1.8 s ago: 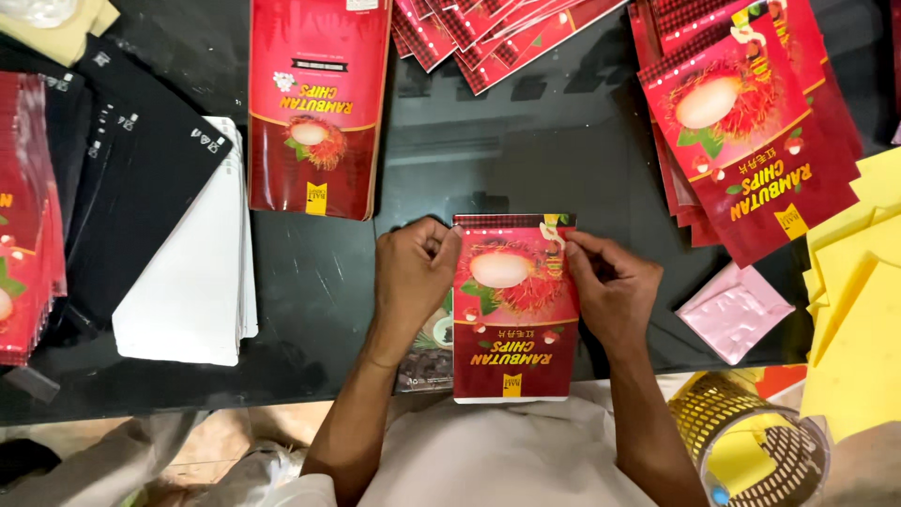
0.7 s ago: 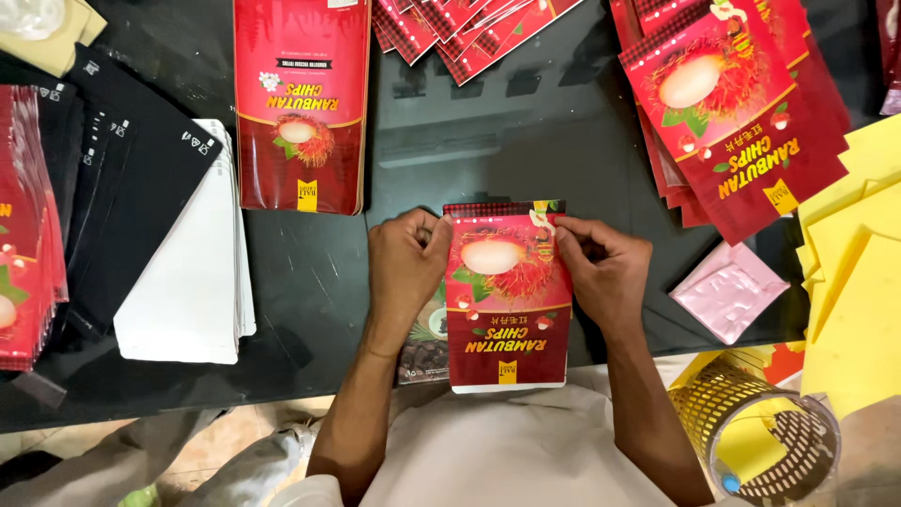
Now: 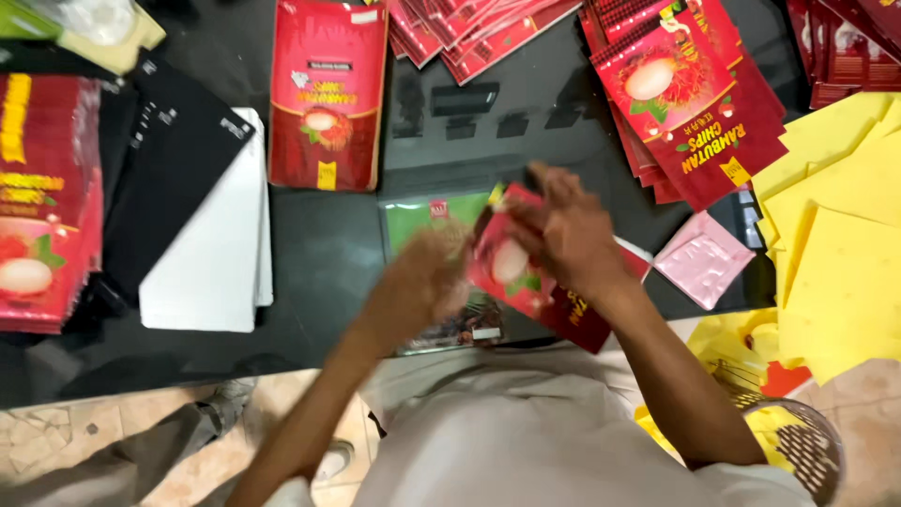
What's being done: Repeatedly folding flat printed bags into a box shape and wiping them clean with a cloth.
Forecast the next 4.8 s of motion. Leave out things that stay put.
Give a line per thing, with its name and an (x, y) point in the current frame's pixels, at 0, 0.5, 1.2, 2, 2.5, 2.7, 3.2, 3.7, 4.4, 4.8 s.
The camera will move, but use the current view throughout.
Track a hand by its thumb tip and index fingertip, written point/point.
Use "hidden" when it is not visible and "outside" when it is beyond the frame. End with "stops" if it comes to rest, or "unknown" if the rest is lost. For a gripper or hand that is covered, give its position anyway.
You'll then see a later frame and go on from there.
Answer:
red rambutan chips bag with white back: (549, 275) (559, 267) (517, 267) (516, 268) (526, 222) (529, 213) (525, 208) (518, 211) (528, 216) (526, 214)
folded pink cloth: (703, 261) (703, 261) (703, 261) (703, 261) (566, 331) (546, 310) (526, 337) (518, 260) (544, 173) (569, 329)
left hand: (464, 274)/(475, 249) (480, 340)/(494, 219) (511, 288)/(477, 221) (472, 308)/(465, 258) (547, 350)/(554, 329) (551, 334)/(556, 327) (546, 332)/(558, 320) (546, 337)/(559, 321) (510, 312)/(500, 190) (514, 251)/(502, 182)
right hand: (514, 225)/(513, 206) (630, 218)/(600, 217) unknown

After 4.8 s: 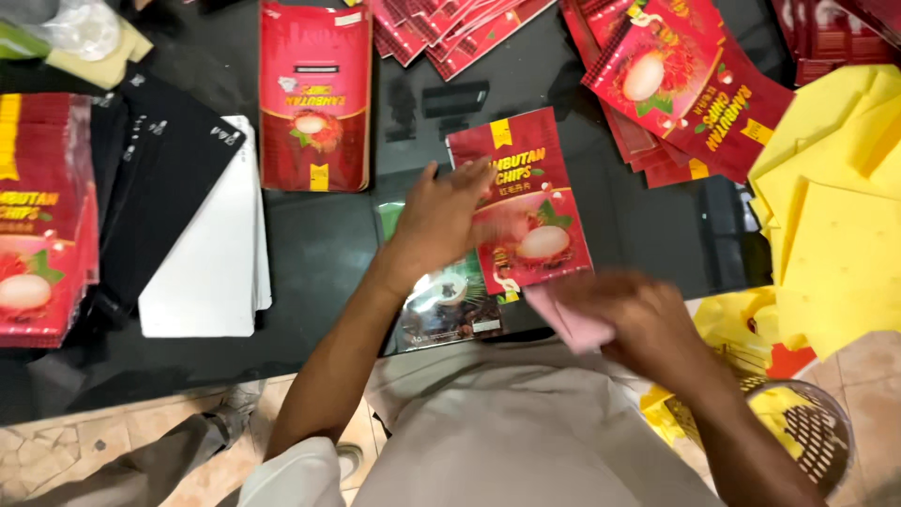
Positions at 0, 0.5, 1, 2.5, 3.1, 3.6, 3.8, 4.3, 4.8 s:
red rambutan chips bag with white back: (520, 201) (518, 194) (512, 197) (492, 236) (499, 238) (494, 246) (488, 245) (437, 230) (514, 267)
folded pink cloth: (570, 314) (529, 344) (556, 263) (513, 222) (605, 269) (551, 173) (602, 268) (679, 234) (682, 234)
left hand: (510, 239)/(493, 171) (527, 176)/(494, 144) (532, 195)/(495, 171) (512, 293)/(466, 171) (565, 257)/(537, 180) (563, 262)/(529, 186) (566, 256)/(535, 190) (523, 316)/(531, 324) (473, 223)/(464, 219)
right hand: (589, 321)/(550, 294) (551, 341)/(526, 334) (584, 270)/(550, 258) (527, 222)/(496, 196) (620, 286)/(582, 253) (566, 178)/(534, 166) (607, 270)/(574, 251) (635, 262)/(658, 196) (514, 289)/(509, 242)

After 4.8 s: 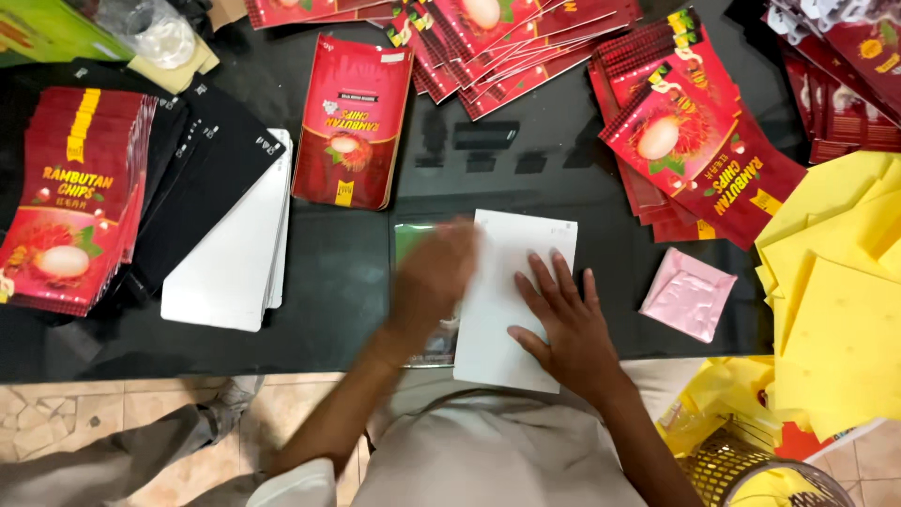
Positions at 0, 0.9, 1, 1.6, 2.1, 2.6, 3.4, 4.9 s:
red rambutan chips bag with white back: (514, 300) (490, 242) (490, 242) (490, 242) (490, 242) (490, 242) hidden hidden
red rambutan chips label with small fruit picture: (352, 123) (538, 314) (533, 345) (527, 368) (522, 369) (547, 392) (525, 305) (524, 308)
left hand: (485, 256)/(477, 251) (510, 312)/(516, 271) (499, 292)/(511, 269) (498, 317)/(509, 329) (511, 313)/(517, 302) (494, 331)/(496, 326) (477, 226)/(473, 246) (476, 223)/(471, 245)
right hand: (517, 325)/(518, 278) (575, 299)/(592, 252) (572, 320)/(593, 273) (516, 294)/(523, 280) (529, 308)/(533, 279) (548, 379)/(544, 367) (572, 241)/(577, 223) (568, 238)/(565, 227)

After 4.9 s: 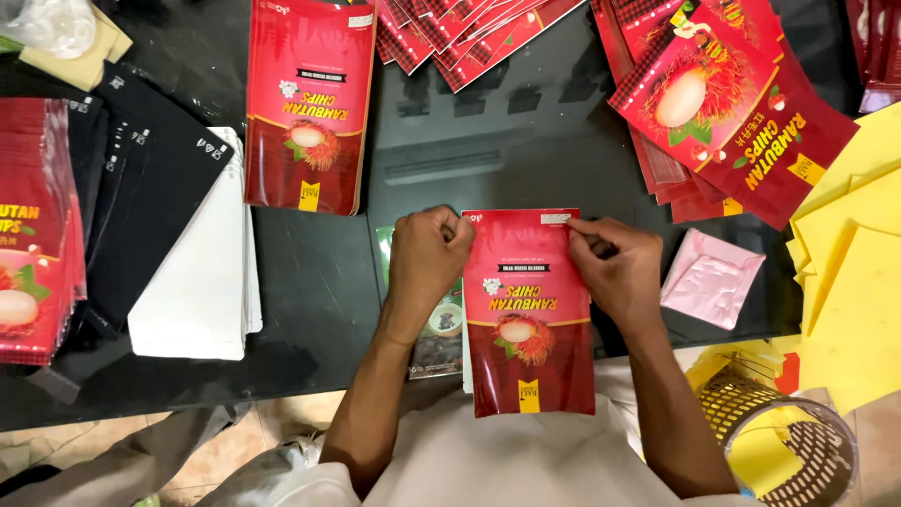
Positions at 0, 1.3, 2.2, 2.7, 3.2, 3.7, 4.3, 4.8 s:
folded pink cloth: (711, 279) (711, 279) (711, 279) (711, 279) (711, 279) (694, 327) (552, 344) (515, 355)
red rambutan chips label with small fruit picture: (527, 311) (556, 305) (533, 290) (532, 300) (517, 296) (502, 275) (526, 243) (525, 233)
yellow backing sheet: hidden hidden hidden (873, 292) (863, 308) stops
left hand: (466, 223)/(462, 248) (467, 272)/(491, 249) (541, 313)/(490, 236) (549, 293)/(510, 241) (491, 300)/(463, 247) (464, 360)/(467, 314) (537, 374)/(561, 360) (529, 373)/(551, 365)
right hand: (573, 231)/(568, 220) (450, 284)/(471, 209) (594, 319)/(606, 286) (881, 370)/(860, 376) (545, 279)/(585, 224) (663, 341)/(717, 290) (545, 345)/(523, 314) (531, 339)/(514, 332)

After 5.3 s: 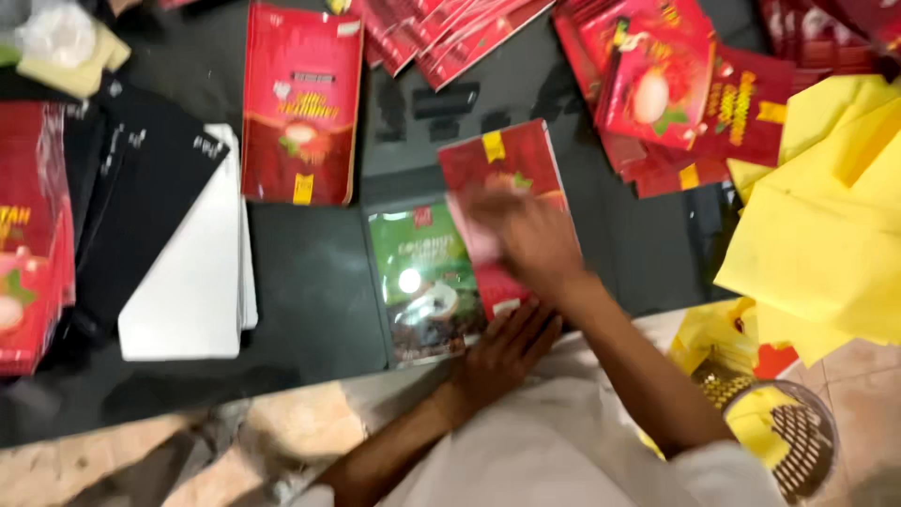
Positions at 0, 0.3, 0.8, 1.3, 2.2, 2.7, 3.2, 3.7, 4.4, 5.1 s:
folded pink cloth: (476, 225) (534, 274) (568, 294) (470, 239) (602, 348) (571, 282) (519, 196) (565, 354) (517, 175) (649, 259)
red rambutan chips label with small fruit picture: (510, 218) (511, 218) (512, 220) (514, 222) (517, 218) (523, 226) (517, 228) (458, 248) (443, 257) (463, 314)
left hand: (547, 346)/(555, 328) (549, 340)/(558, 328) (506, 301)/(484, 188) (476, 155)/(474, 167) (587, 259)/(571, 207) (527, 294)/(505, 270) (523, 292)/(489, 219) (425, 296)/(424, 229) (522, 274)/(496, 193) (526, 374)/(532, 340)
right hand: (484, 229)/(466, 212) (538, 268)/(522, 244) (580, 287)/(558, 269) (481, 230)/(482, 238) (626, 355)/(581, 343) (576, 276)/(557, 267) (538, 193)/(518, 191) (574, 342)/(547, 339) (510, 168)/(496, 163) (601, 335)/(589, 247)

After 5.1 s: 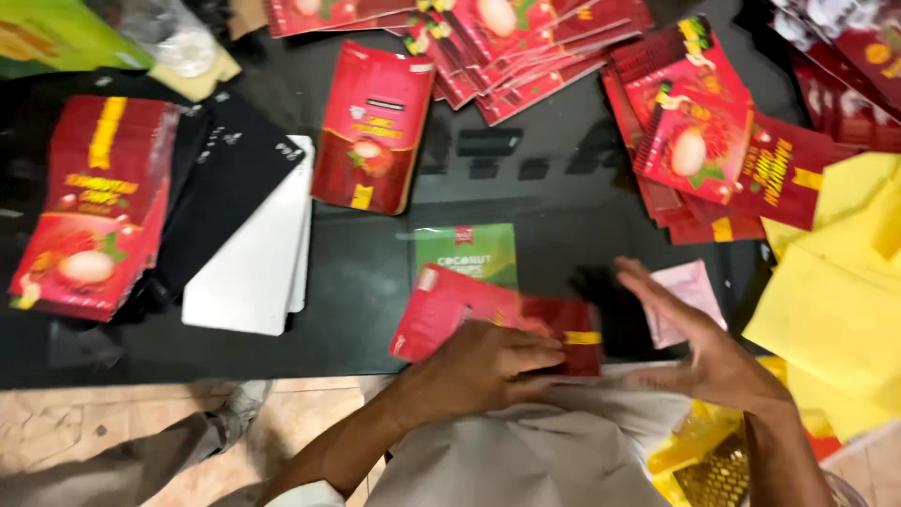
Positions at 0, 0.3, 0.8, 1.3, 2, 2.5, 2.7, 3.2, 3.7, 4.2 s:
red rambutan chips bag with white back: hidden (512, 194) (544, 9) (544, 9) hidden hidden hidden hidden hidden hidden
blank white pouch: (246, 253) (246, 253) (360, 311) (526, 293) (510, 282) (510, 282) (510, 282) (510, 282) hidden hidden
red rambutan chips label with large fruit picture: (729, 159) (729, 159) (756, 154) (669, 224) (543, 382) (547, 390) (608, 416) (530, 341) (517, 291) (516, 290)
left hand: (549, 388)/(558, 356) (418, 260)/(419, 234) (414, 338)/(409, 307) (591, 342)/(577, 274) (547, 308)/(558, 290) (559, 339)/(564, 327) (586, 373)/(586, 363) (474, 264)/(474, 272) (467, 223)/(465, 240) (465, 220)/(465, 238)
right hand: (625, 363)/(622, 276) (583, 150)/(586, 149) (642, 148)/(700, 75) (687, 238)/(689, 269) (556, 301)/(556, 283) (596, 333)/(584, 286) (626, 368)/(600, 353) (588, 290)/(589, 276) (556, 233)/(555, 223) (557, 230)/(553, 220)

